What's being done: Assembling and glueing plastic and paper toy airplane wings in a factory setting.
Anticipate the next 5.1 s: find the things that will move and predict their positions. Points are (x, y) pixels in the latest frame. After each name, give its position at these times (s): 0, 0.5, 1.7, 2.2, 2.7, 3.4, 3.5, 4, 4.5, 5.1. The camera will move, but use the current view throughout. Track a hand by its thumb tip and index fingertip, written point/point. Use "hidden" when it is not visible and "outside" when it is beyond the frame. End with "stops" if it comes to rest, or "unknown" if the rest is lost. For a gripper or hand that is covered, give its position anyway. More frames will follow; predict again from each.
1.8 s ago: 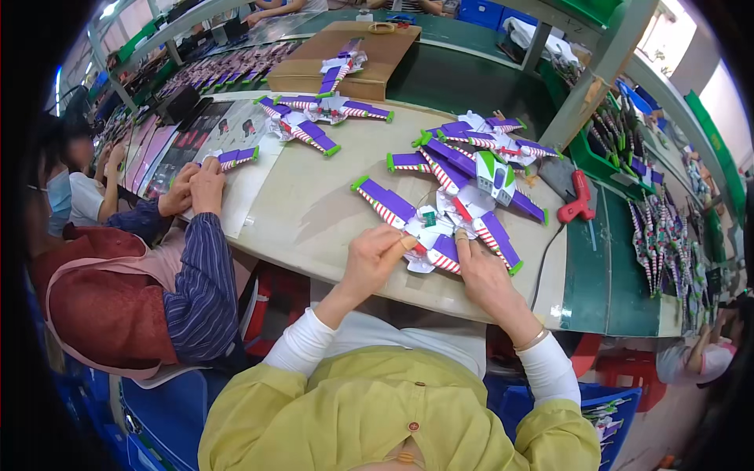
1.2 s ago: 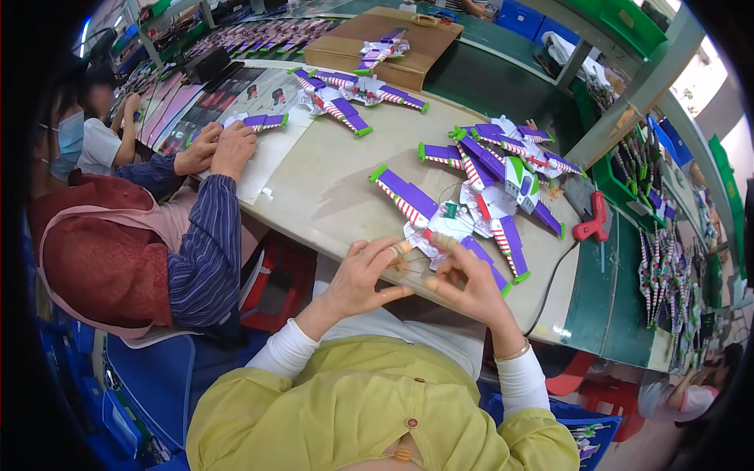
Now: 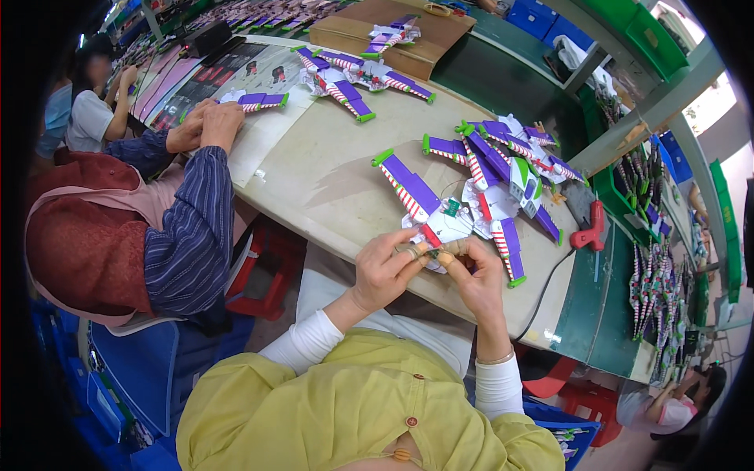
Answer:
purple and white toy wing: (441, 227) (439, 224) (431, 219) (435, 220) (438, 215) (427, 264) (414, 241) (412, 32) (403, 34) (403, 34)
purple and white toy wing: (492, 203) (492, 203) (492, 203) (492, 203) (492, 203) (492, 203) (492, 203) (480, 224) (467, 212) (466, 225)
left hand: (421, 258)/(419, 246) (424, 251)/(412, 255) (405, 216)/(398, 200) (432, 225)/(407, 178) (426, 224)/(411, 177) (365, 253)/(382, 242) (354, 223)/(376, 226) (395, 55)/(383, 35) (393, 78)/(388, 66) (445, 253)/(433, 250)
right hand: (442, 257)/(445, 253) (438, 246)/(444, 246) (434, 244)/(431, 239) (435, 247)/(441, 243) (439, 242)/(435, 235) (507, 244)/(505, 235) (512, 241)/(501, 236) (469, 286)/(484, 248) (481, 269)/(483, 240) (479, 262)/(480, 236)

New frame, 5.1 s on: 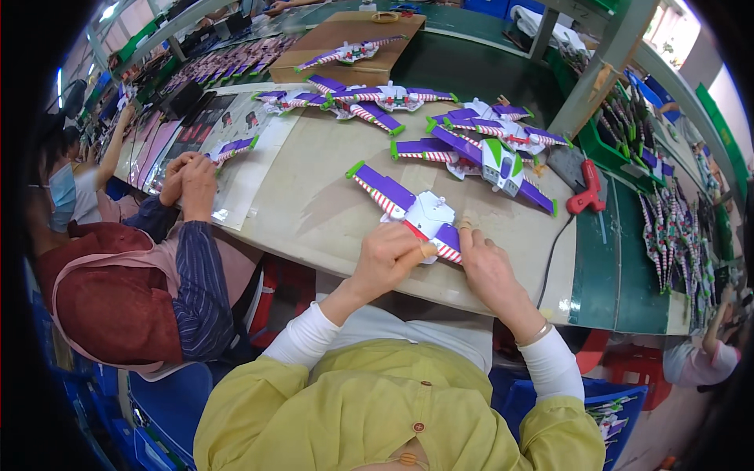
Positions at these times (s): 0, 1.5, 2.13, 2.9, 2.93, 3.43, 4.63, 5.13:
purple and white toy wing: (425, 220) (401, 222) (398, 221) (401, 215) (401, 215) (405, 211) (359, 51) (373, 53)
purple and white toy wing: (502, 166) (502, 166) (502, 166) (502, 166) (502, 166) (502, 166) (456, 218) (437, 223)
left hand: (431, 251)/(420, 251) (415, 283)/(410, 276) (419, 269)/(405, 238) (410, 251)/(400, 255) (410, 251)/(400, 256) (402, 259)/(390, 257) (360, 69)/(342, 56) (419, 243)/(417, 211)
right hand: (473, 252)/(469, 227) (422, 272)/(421, 235) (428, 258)/(428, 253) (423, 236)/(427, 232) (422, 236)/(426, 232) (421, 244)/(419, 236) (486, 257)/(493, 248) (471, 243)/(486, 238)

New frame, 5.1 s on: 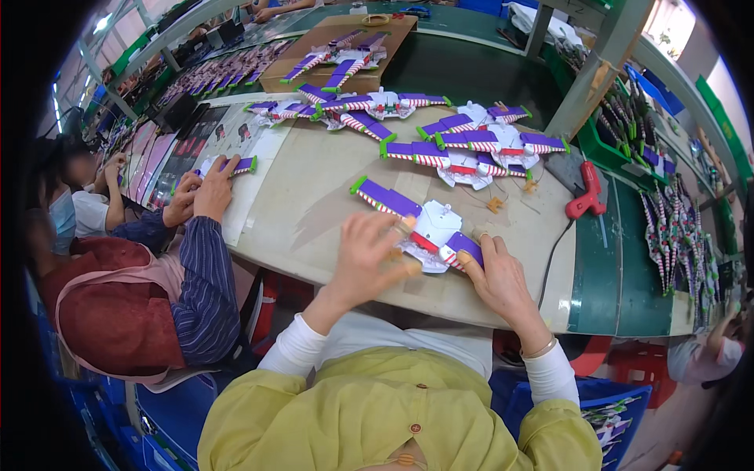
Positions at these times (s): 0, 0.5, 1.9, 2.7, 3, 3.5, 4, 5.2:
purple and white toy wing: (432, 232) (432, 232) (422, 232) (420, 234) (419, 230) (418, 231) (416, 232) (379, 73)
left hand: (412, 255)/(409, 223) (429, 262)/(427, 260) (418, 278)/(420, 271) (420, 276)/(412, 262) (417, 269)/(405, 271) (412, 267)/(402, 275) (410, 273)/(401, 279) (363, 103)/(343, 88)
right hand: (466, 252)/(483, 246) (461, 258)/(473, 232) (429, 274)/(432, 232) (436, 267)/(435, 266) (432, 253)/(435, 249) (427, 251)/(435, 249) (424, 256)/(428, 253) (547, 156)/(540, 134)

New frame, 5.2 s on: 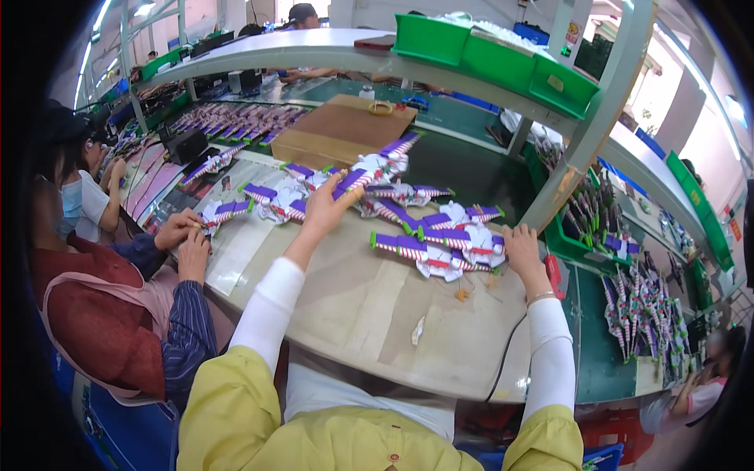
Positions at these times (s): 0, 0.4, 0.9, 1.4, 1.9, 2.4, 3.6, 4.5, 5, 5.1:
purple and white toy wing: (376, 168) (349, 144) (340, 155) stops
purple and white toy wing: (481, 244) (467, 292) (412, 312) (407, 311) (407, 311) (407, 310) (405, 306) (401, 312) (394, 181) (383, 161)
purple and white toy wing: (439, 259) (439, 259) (439, 259) (439, 259) (439, 259) (439, 259) (439, 259) (439, 259) (432, 265) (422, 290)
left hand: (359, 195)/(342, 176) (343, 167)/(328, 147) (415, 353)/(408, 341) (404, 363)/(401, 327) (396, 357)/(392, 352) (405, 349)/(394, 336) (394, 336)/(384, 337) (370, 327)/(376, 285) (378, 204)/(371, 181) (375, 183)/(361, 165)
right hand: (513, 250)/(508, 230) (509, 309)/(512, 295) (453, 334)/(453, 329) (420, 361)/(412, 313) (409, 345)/(418, 313) (409, 342)/(409, 336) (406, 323)/(413, 325) (427, 306)/(425, 291) (481, 286)/(481, 278) (477, 309)/(477, 299)

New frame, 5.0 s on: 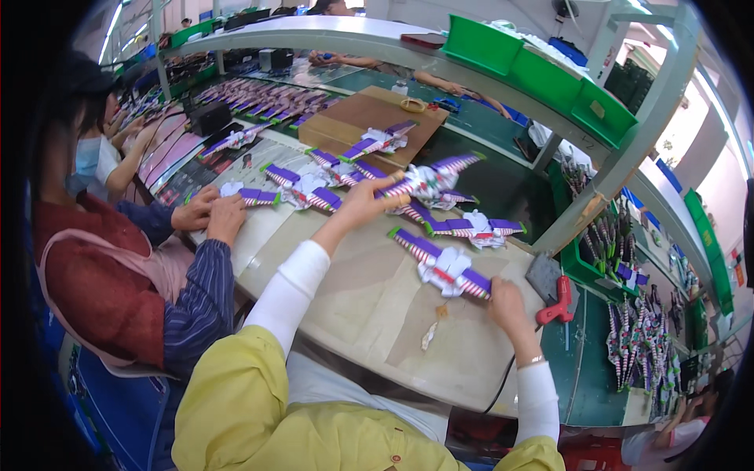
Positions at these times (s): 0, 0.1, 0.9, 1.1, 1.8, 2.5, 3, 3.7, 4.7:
purple and white toy wing: (424, 183) (415, 160) (386, 140) stops
purple and white toy wing: (448, 271) (436, 295) (419, 313) (421, 305) (422, 310) (415, 311) (411, 313) stops
left hand: (405, 203)/(400, 178) (404, 181)/(391, 161) (398, 307)/(398, 286) (424, 362)/(425, 329) (416, 341)/(415, 327) (402, 347)/(402, 342) (410, 355)/(407, 312) (405, 342)/(397, 341) (397, 352)/(391, 347)
right hand: (493, 299)/(494, 290) (487, 320)/(488, 311) (463, 344)/(463, 334) (461, 343)/(463, 334) (445, 352)/(444, 316) (414, 344)/(430, 319) (421, 347)/(422, 329) (419, 331)/(423, 330) (410, 336)/(409, 330)

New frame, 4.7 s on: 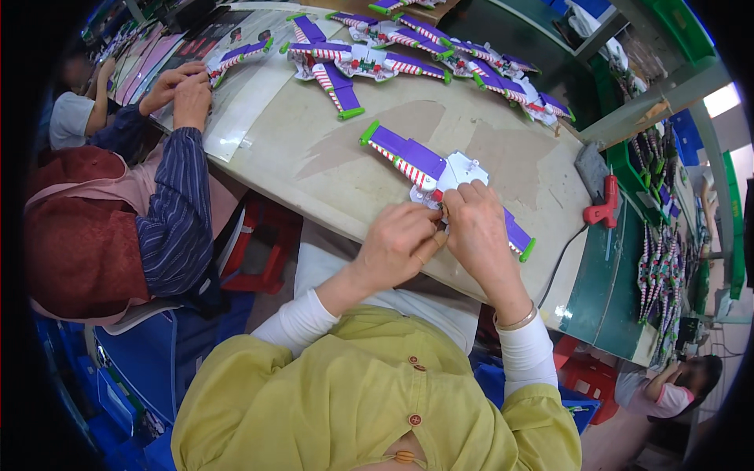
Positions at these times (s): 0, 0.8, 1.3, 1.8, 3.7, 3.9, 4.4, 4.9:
purple and white toy wing: (454, 183) (457, 52) (448, 2) outside stops
purple and white toy wing: (534, 99) (530, 101) (499, 170) (485, 182) (473, 187) stops
left hand: (435, 239)/(428, 232) (416, 84)/(412, 46) (432, 18)/(423, 2) (459, 167)/(458, 144) (439, 241)/(437, 215) (450, 239)/(443, 229) (463, 230)/(454, 219) (460, 224)/(457, 211)
right hand: (451, 218)/(451, 210) (535, 145)/(540, 119) (470, 239)/(473, 206) (495, 243)/(527, 210) (466, 224)/(482, 183) (463, 225)/(485, 191) (475, 231)/(485, 204) (477, 216)/(476, 217)

